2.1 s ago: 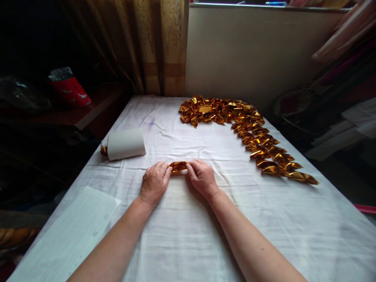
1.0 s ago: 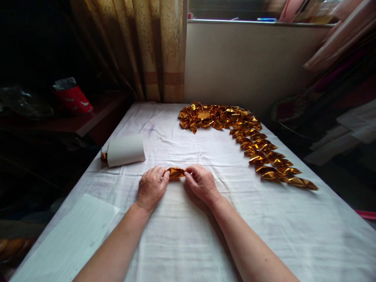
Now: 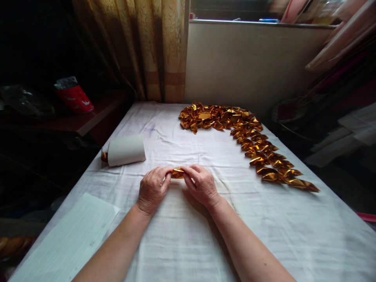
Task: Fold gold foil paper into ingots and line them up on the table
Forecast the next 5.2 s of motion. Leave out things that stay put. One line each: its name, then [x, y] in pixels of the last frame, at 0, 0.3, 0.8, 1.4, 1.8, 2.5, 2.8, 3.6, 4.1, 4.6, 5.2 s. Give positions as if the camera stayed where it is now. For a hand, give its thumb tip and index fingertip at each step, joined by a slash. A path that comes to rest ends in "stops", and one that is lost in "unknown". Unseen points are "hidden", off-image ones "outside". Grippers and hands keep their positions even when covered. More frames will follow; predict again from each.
folded gold foil ingot: [177, 173] [177, 173] [176, 176] [175, 175] [176, 175] [178, 174] [183, 170] [224, 130] stops
left hand: [169, 173]/[172, 171] [168, 173]/[171, 173] [167, 174]/[169, 174] [167, 173]/[168, 174] [168, 173]/[169, 174] [169, 173]/[170, 174] [170, 171]/[169, 174] stops
right hand: [186, 173]/[179, 168] [186, 172]/[181, 170] [184, 175]/[180, 178] [183, 175]/[180, 178] [184, 175]/[180, 177] [188, 173]/[185, 175] [195, 168]/[191, 169] [234, 127]/[233, 127] [216, 146]/[215, 143] [219, 137]/[218, 137] [216, 143]/[215, 142]

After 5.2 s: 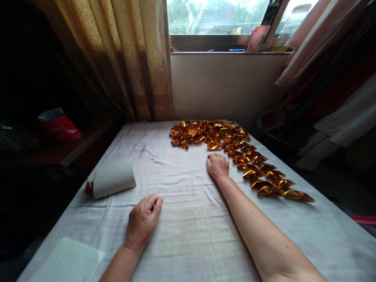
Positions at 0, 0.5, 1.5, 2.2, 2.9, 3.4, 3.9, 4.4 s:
gold foil sheet with white back: hidden [118, 176] [173, 202] [172, 211] [182, 220] [180, 210] stops
left hand: [161, 198]/[161, 204] [128, 183]/[116, 173] [170, 217]/[165, 195] [171, 223]/[168, 201] [172, 215]/[170, 219] [169, 204]/[170, 202] [170, 204]/[172, 200] [170, 205]/[173, 199]
right hand: [209, 159]/[208, 157] [197, 180]/[195, 176] [196, 210]/[187, 195] [182, 223]/[175, 220] [192, 210]/[191, 213] [190, 204]/[191, 200] [190, 206]/[189, 205] [190, 205]/[188, 205]

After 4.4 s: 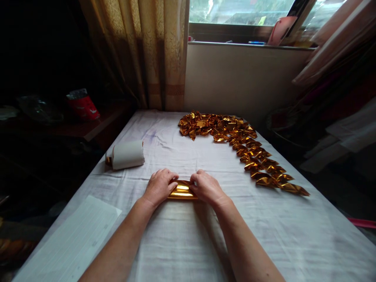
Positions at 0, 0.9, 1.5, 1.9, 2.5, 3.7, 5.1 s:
left hand: [174, 183]/[178, 179] [178, 183]/[176, 183] [178, 180]/[178, 182] [174, 179]/[174, 182] [173, 180]/[174, 183] [176, 185]/[172, 182] [174, 194]/[171, 181]
right hand: [192, 185]/[190, 185] [190, 183]/[188, 184] [192, 180]/[189, 183] [193, 182]/[188, 183] [192, 180]/[190, 185] [190, 176]/[189, 179] [191, 195]/[189, 192]

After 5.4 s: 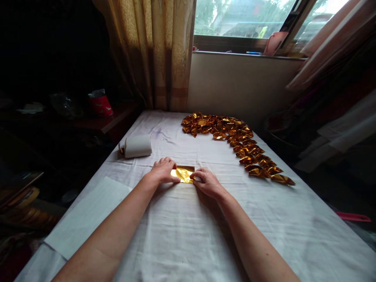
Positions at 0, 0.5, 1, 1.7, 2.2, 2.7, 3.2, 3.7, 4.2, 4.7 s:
left hand: [180, 181]/[176, 169] [175, 181]/[175, 170] [167, 180]/[175, 169] [177, 179]/[176, 169] [176, 178]/[176, 169] [168, 179]/[172, 170] [179, 184]/[178, 183] [178, 181]/[176, 181] [175, 179]/[173, 182] [174, 177]/[173, 180]
right hand: [194, 181]/[190, 179] [194, 181]/[190, 179] [194, 181]/[190, 179] [196, 178]/[191, 179] [180, 197]/[179, 179] [189, 199]/[187, 182] [191, 186]/[190, 185] [191, 180]/[191, 182] [193, 177]/[194, 182] [194, 175]/[196, 180]

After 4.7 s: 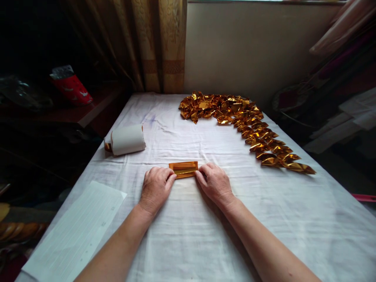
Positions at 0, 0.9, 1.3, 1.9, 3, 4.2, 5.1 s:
left hand: [174, 176]/[173, 178] [173, 174]/[172, 177] [173, 175]/[172, 177] [173, 174]/[172, 175] [200, 197]/[196, 176] [177, 194]/[177, 180] [176, 185]/[175, 186]
right hand: [197, 171]/[199, 175] [196, 170]/[199, 174] [196, 170]/[199, 173] [183, 170]/[193, 168] [196, 168]/[200, 170] [198, 185]/[194, 173] [196, 177]/[195, 176]

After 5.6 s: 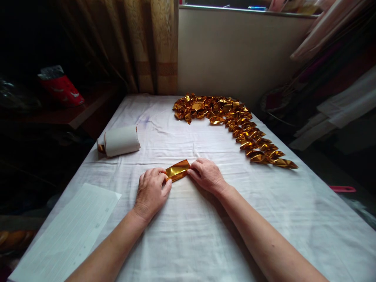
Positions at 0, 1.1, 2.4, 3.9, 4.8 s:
gold foil sheet with white back: [177, 170] [177, 171] [177, 171] [180, 175] [180, 179]
left hand: [169, 180]/[168, 183] [170, 179]/[172, 176] [154, 187]/[169, 185] [175, 189]/[179, 181] [163, 181]/[173, 178]
right hand: [188, 170]/[191, 171] [187, 169]/[189, 168] [192, 169]/[188, 166] [194, 178]/[193, 180] [188, 176]/[182, 169]

